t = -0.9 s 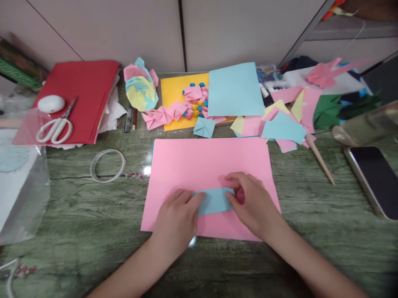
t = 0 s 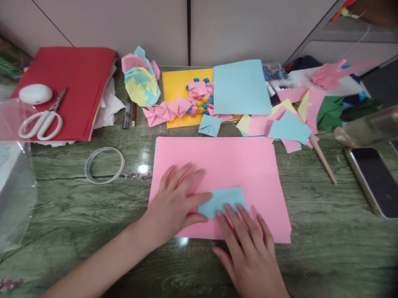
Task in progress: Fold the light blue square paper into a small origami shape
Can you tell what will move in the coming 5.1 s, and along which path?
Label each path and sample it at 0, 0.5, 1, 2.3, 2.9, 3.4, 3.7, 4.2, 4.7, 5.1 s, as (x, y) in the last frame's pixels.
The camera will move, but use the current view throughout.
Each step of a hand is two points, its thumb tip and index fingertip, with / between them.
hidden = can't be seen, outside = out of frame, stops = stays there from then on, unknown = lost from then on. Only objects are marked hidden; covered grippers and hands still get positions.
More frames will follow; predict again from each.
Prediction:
small light blue square paper: (222, 202) (222, 202) (223, 201) (226, 206) (221, 210) (222, 211) (222, 211) (224, 213) (219, 209) (219, 204)
left hand: (206, 219)/(212, 196) (201, 211)/(211, 193) (208, 211)/(210, 195) (224, 215)/(215, 204) (208, 227)/(209, 197) (208, 227)/(209, 197) (206, 225)/(210, 197) (200, 220)/(220, 206) (213, 252)/(217, 227) (202, 260)/(199, 233)
right hand: (220, 240)/(218, 215) (221, 240)/(220, 216) (219, 238)/(219, 214) (249, 233)/(249, 217) (247, 238)/(247, 218) (246, 242)/(241, 225) (257, 240)/(252, 225) (252, 234)/(250, 223) (231, 220)/(241, 209) (245, 215)/(250, 199)

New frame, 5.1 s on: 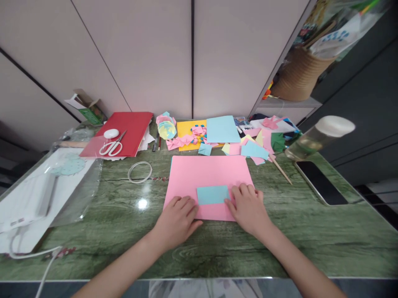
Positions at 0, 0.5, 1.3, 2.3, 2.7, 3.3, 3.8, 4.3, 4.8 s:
small light blue square paper: (213, 195) (212, 195) (213, 191) (212, 196) (210, 197) (211, 185) (215, 196) (215, 195) (215, 187)
left hand: (201, 222)/(200, 210) (202, 215)/(198, 211) (218, 195)/(223, 188) (218, 202)/(218, 181) (217, 201)/(216, 179) (207, 188)/(209, 180) (211, 198)/(214, 189) (207, 223)/(223, 211) (198, 201)/(209, 188)
right hand: (229, 199)/(232, 190) (219, 201)/(215, 183) (217, 210)/(214, 191) (220, 212)/(226, 210) (222, 207)/(228, 206) (232, 189)/(222, 175) (236, 207)/(225, 206) (233, 201)/(226, 202) (227, 189)/(222, 182)

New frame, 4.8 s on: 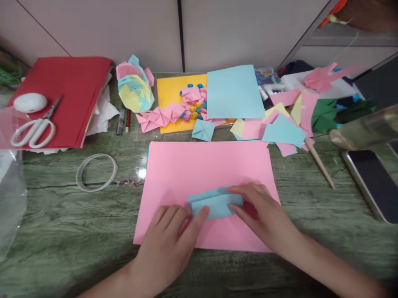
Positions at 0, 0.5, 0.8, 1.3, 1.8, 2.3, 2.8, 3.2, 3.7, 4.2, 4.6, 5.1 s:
left hand: (189, 228)/(207, 210) (217, 251)/(220, 221) (216, 248)/(220, 219) (217, 248)/(219, 213) (217, 245)/(219, 214) (217, 242)/(219, 213) (215, 245)/(218, 212) (216, 244)/(218, 213) (216, 243)/(217, 214) (217, 244)/(218, 214) (216, 249)/(218, 213) (216, 249)/(217, 213)
right hand: (235, 206)/(228, 192) (236, 204)/(229, 187) (236, 200)/(228, 185) (236, 200)/(229, 197) (237, 198)/(229, 196) (237, 199)/(229, 196) (236, 201)/(229, 196) (236, 199)/(229, 196) (236, 197)/(229, 194) (236, 197)/(229, 193) (235, 197)/(230, 193) (237, 200)/(231, 196)

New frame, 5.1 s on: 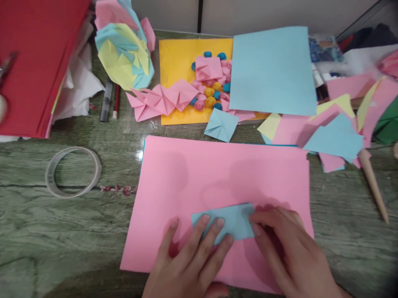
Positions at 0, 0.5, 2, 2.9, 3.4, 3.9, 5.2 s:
small light blue square paper: (223, 224) (222, 224) (222, 224) (234, 257) (225, 249) (224, 247) (221, 253)
left hand: (224, 288)/(229, 240) (226, 283)/(228, 239) (228, 287)/(234, 241) outside/(232, 266) (216, 279)/(227, 249) (210, 275)/(228, 245) outside/(206, 286)
right hand: (261, 232)/(252, 225) (257, 227)/(251, 225) (257, 229)/(249, 224) (248, 253)/(249, 226) (237, 255)/(252, 228) (240, 262)/(252, 234) (240, 245)/(248, 211)

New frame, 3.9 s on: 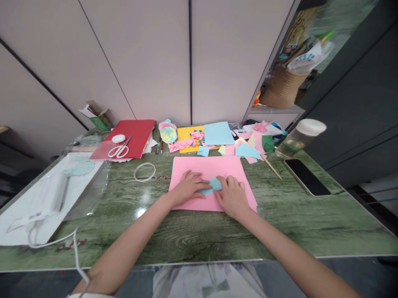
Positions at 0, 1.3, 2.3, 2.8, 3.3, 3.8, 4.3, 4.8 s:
small light blue square paper: (210, 186) (208, 186) (213, 185) (214, 179) (205, 191) (209, 189) (219, 176) (215, 177)
left hand: (206, 198)/(211, 187) (198, 208)/(204, 197) (208, 193)/(206, 191) (207, 178)/(207, 177) (204, 181)/(203, 184) (206, 182)/(204, 185) (194, 170)/(200, 167) (203, 183)/(204, 167)
right hand: (216, 190)/(219, 179) (216, 186)/(217, 174) (227, 184)/(227, 172) (217, 178)/(214, 179) (231, 182)/(233, 185) (218, 182)/(225, 187) (230, 172)/(232, 171) (225, 173)/(224, 173)

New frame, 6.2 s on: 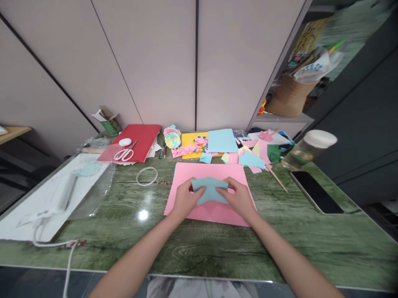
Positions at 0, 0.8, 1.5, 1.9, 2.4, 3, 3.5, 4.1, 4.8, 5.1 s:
small light blue square paper: (210, 190) (218, 189) (214, 188) (211, 185) (212, 187) (212, 189) (213, 197) (215, 197) (212, 201) (212, 200)
left hand: (204, 189)/(202, 189) (199, 192)/(212, 180) (203, 187)/(203, 181) (206, 190)/(205, 182) (207, 191)/(207, 186) (207, 190)/(208, 189) (208, 193)/(210, 193) (208, 192)/(209, 191) (211, 194)/(211, 190) (207, 192)/(207, 190)
right hand: (219, 189)/(220, 189) (230, 190)/(225, 185) (233, 182)/(230, 173) (222, 187)/(221, 182) (219, 190)/(219, 186) (218, 189)/(217, 189) (217, 192)/(215, 191) (214, 198)/(213, 188) (217, 194)/(213, 192) (213, 197)/(213, 187)

